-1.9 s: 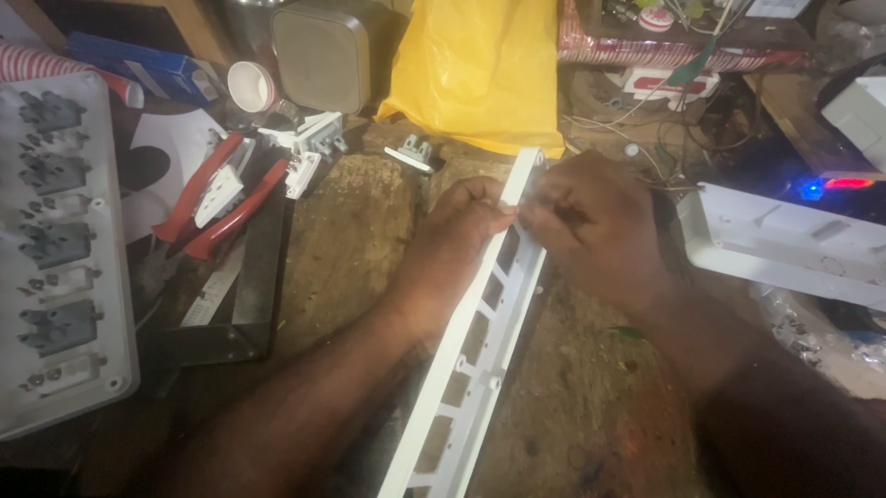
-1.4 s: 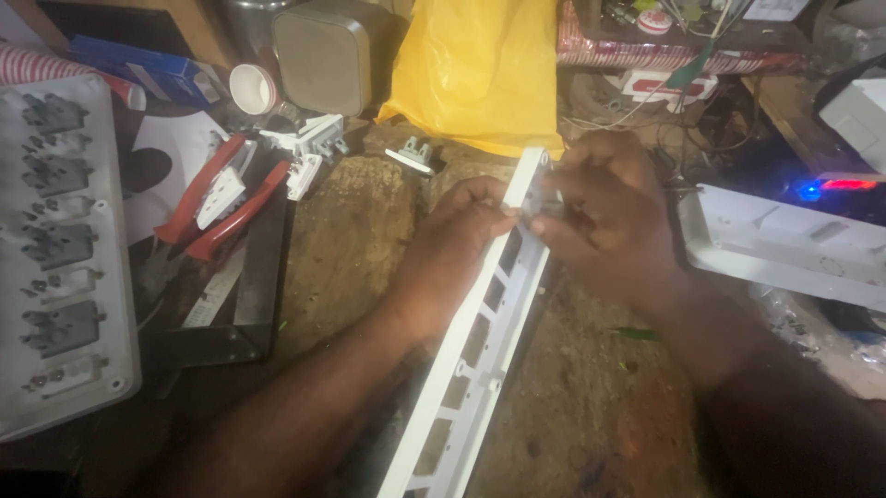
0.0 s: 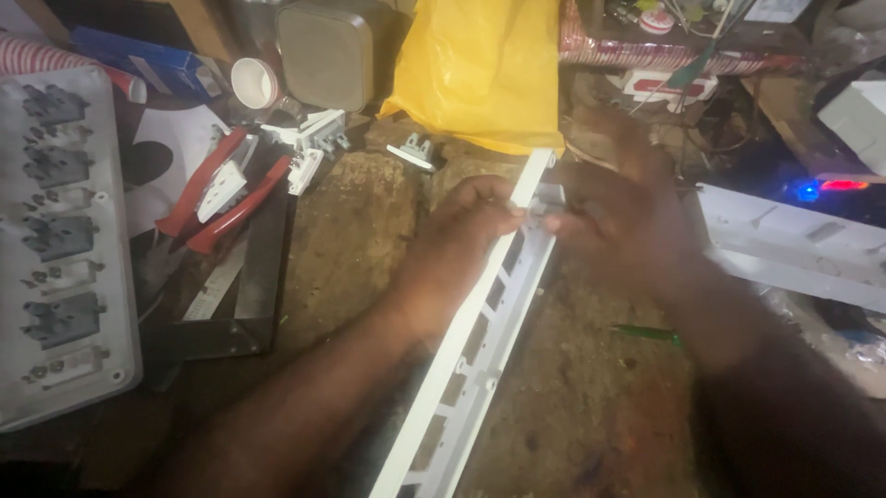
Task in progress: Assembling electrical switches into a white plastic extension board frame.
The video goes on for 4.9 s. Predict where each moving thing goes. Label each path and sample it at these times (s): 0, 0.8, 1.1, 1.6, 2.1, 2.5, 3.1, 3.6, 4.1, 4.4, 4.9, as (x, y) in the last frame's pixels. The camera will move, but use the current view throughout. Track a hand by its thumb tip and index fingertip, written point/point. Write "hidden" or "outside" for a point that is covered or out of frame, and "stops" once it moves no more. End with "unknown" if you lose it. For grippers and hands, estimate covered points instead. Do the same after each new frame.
left hand: (516, 216)/(520, 212) (516, 216)/(518, 214) (509, 219)/(516, 214) (510, 220)/(515, 216) (500, 225)/(507, 213) (502, 224)/(509, 214) (511, 231)/(517, 212) (518, 234)/(524, 215) stops
right hand: (551, 234)/(550, 191) (548, 237)/(552, 189) (539, 229)/(545, 185) (533, 238)/(546, 187) (531, 244)/(537, 186) (536, 235)/(546, 203) (549, 237)/(544, 198) (548, 242)/(553, 207) (554, 242)/(553, 213) (554, 237)/(563, 232) (553, 247)/(554, 213)

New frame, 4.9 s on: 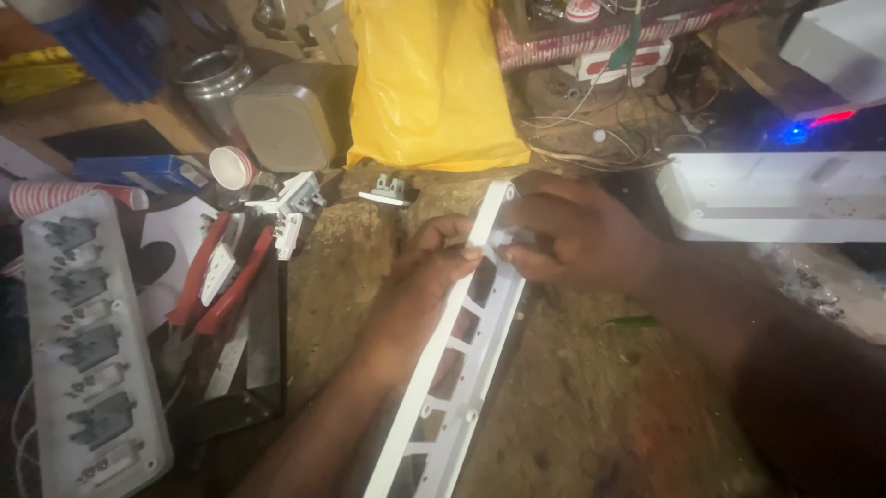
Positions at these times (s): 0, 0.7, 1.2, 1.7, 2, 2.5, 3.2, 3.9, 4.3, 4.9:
white plastic extension board frame with cutouts: (436, 401) (430, 394) (417, 387) (418, 379) (426, 380) (424, 382) (407, 393) (482, 310) (502, 234) (507, 213)
white five-pin socket with grey back: (385, 194) (385, 194) (385, 194) (385, 194) (385, 194) (385, 194) (385, 194) (381, 180) (379, 173) (342, 159)
left hand: (472, 253)/(480, 234) (465, 251)/(474, 232) (413, 236)/(433, 187) (403, 238)/(427, 203) (425, 234)/(458, 178) (405, 247)/(432, 219) (403, 243)/(430, 184) (411, 145)/(344, 117) (345, 171)/(344, 146) (361, 189)/(343, 162)
right hand: (508, 256)/(498, 225) (509, 252)/(499, 223) (514, 252)/(495, 212) (500, 262)/(484, 206) (497, 271)/(494, 214) (506, 261)/(497, 217) (493, 254)/(488, 211) (478, 262)/(466, 264) (514, 201)/(495, 200) (534, 179)/(500, 164)

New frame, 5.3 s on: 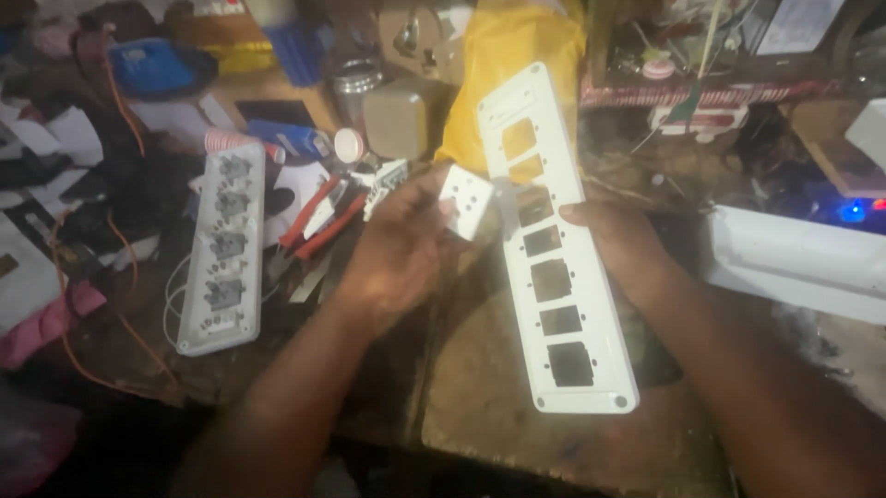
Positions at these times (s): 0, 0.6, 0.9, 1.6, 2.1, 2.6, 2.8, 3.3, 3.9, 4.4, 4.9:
white plastic extension board frame with cutouts: (548, 239) (533, 271) (531, 270) (496, 323) (418, 343) (399, 412) (395, 426) (381, 424) (372, 426) (366, 427) (376, 456)
white five-pin socket with grey back: (465, 202) (473, 177) (478, 177) (466, 221) (457, 253) (470, 315) (472, 322) (450, 325) (432, 325) (425, 319) (455, 359)
left hand: (439, 193)/(453, 173) (460, 155)/(492, 144) (475, 164)/(494, 159) (514, 235)/(459, 201) (492, 278)/(470, 220) (485, 392)/(470, 314) (488, 415)/(479, 338) (468, 413)/(460, 335) (467, 399)/(452, 328) (472, 397)/(434, 316) (460, 434)/(445, 355)
right hand: (569, 210)/(545, 194) (556, 237)/(526, 209) (557, 237)/(523, 216) (497, 285)/(496, 298) (569, 228)/(568, 221) (576, 241)/(579, 237) (574, 246)/(583, 242) (530, 276)/(524, 266) (477, 343)/(452, 324) (470, 341)/(447, 328) (585, 228)/(571, 215)

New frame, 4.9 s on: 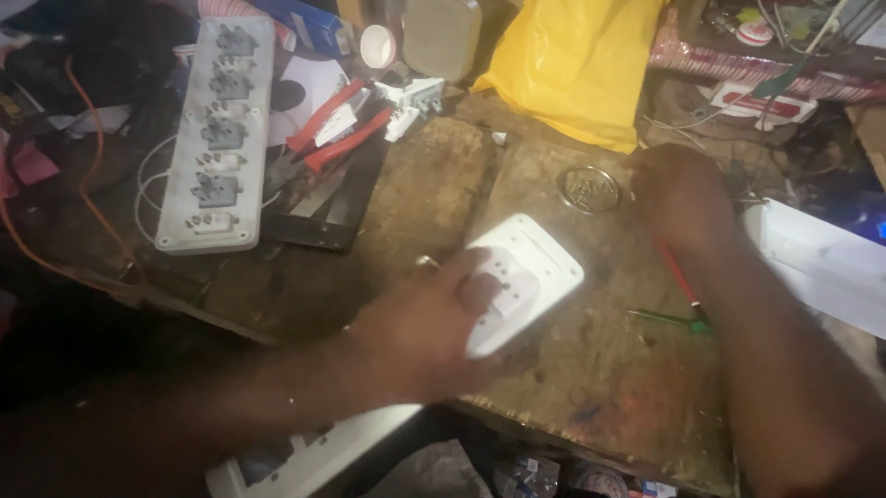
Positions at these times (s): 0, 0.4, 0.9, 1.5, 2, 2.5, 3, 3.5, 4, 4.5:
white plastic extension board frame with cutouts: (401, 371) (425, 384) (421, 392) (416, 390) (416, 390) (416, 391) (422, 379) (411, 430) (419, 453) (419, 455)
white five-pin socket with grey back: (503, 288) (528, 309) (526, 317) (517, 320) (516, 323) (516, 324) (517, 323) (517, 340) (511, 352) (512, 353)
left hand: (494, 362)/(484, 283) (529, 392)/(508, 321) (526, 401)/(518, 339) (510, 400)/(507, 334) (507, 399)/(497, 337) (506, 399)/(494, 332) (503, 395)/(494, 305) (497, 338)/(495, 318) (494, 351)/(494, 339) (495, 351)/(490, 342)
right hand: (641, 180)/(629, 163) (619, 196)/(618, 190) (623, 175)/(627, 169) (527, 292)/(521, 280) (521, 301)/(515, 283) (520, 301)/(506, 288) (510, 296)/(512, 288) (526, 318)/(514, 310) (521, 330)/(509, 325) (506, 341)/(496, 327)

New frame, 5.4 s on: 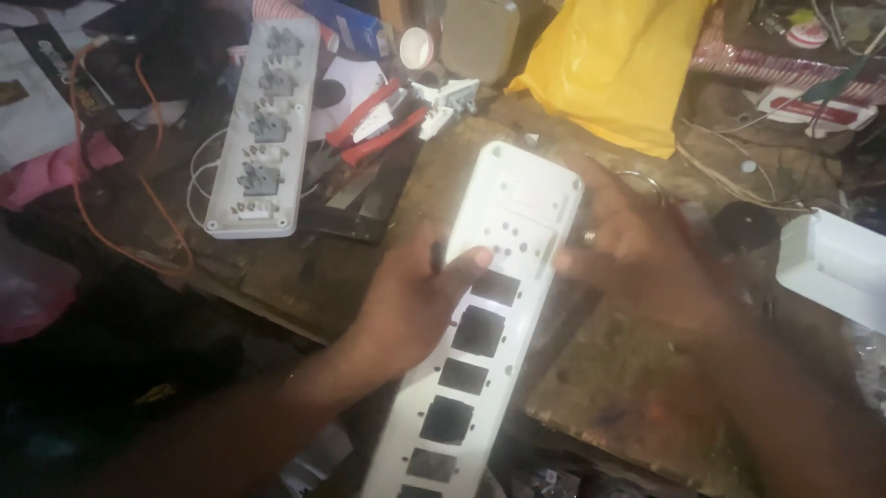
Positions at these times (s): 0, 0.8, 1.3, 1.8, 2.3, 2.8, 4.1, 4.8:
white plastic extension board frame with cutouts: (467, 364) (495, 372) (495, 371) (496, 371) (489, 344) (435, 312) (445, 328) (443, 329)
white five-pin socket with grey back: (511, 243) (505, 248) (496, 256) (498, 262) (497, 225) (496, 198) (508, 228) (510, 229)
left hand: (486, 257)/(476, 256) (486, 274)/(483, 268) (543, 349)/(513, 256) (571, 381)/(525, 261) (534, 311)/(501, 209) (423, 241)/(453, 253) (440, 270)/(518, 246) (441, 264)/(509, 246)
right hand: (547, 256)/(559, 162) (536, 282)/(539, 225) (544, 283)/(546, 189) (548, 288)/(535, 202) (592, 247)/(604, 154) (655, 214)/(665, 204) (586, 242)/(585, 241) (539, 252)/(534, 246)

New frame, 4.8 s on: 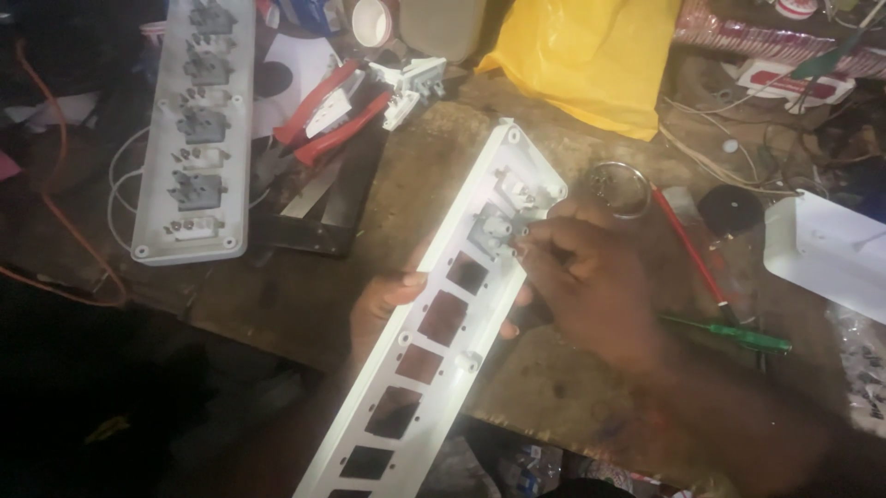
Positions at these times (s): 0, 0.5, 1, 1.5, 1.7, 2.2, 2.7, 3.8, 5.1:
white plastic extension board frame with cutouts: (424, 353) (421, 353) (422, 358) (418, 362) (416, 362) (413, 369) (412, 369) stops
white five-pin socket with grey back: (491, 231) (488, 229) (487, 230) (478, 231) (477, 233) (476, 236) (476, 236) (472, 234) (469, 235)
left hand: (416, 280)/(490, 249) (407, 285)/(427, 278) (404, 288)/(426, 281) (390, 301)/(391, 294) (387, 305)/(387, 295) (388, 302)/(422, 297) (385, 305)/(402, 296) (380, 304)/(403, 303) (377, 302)/(416, 304)
right hand: (524, 252)/(518, 244) (529, 249)/(521, 236) (530, 263)/(517, 246) (517, 276)/(515, 251) (513, 286)/(508, 260) (514, 286)/(502, 257) (519, 289)/(507, 262) (524, 292)/(502, 266) (514, 292)/(494, 257)

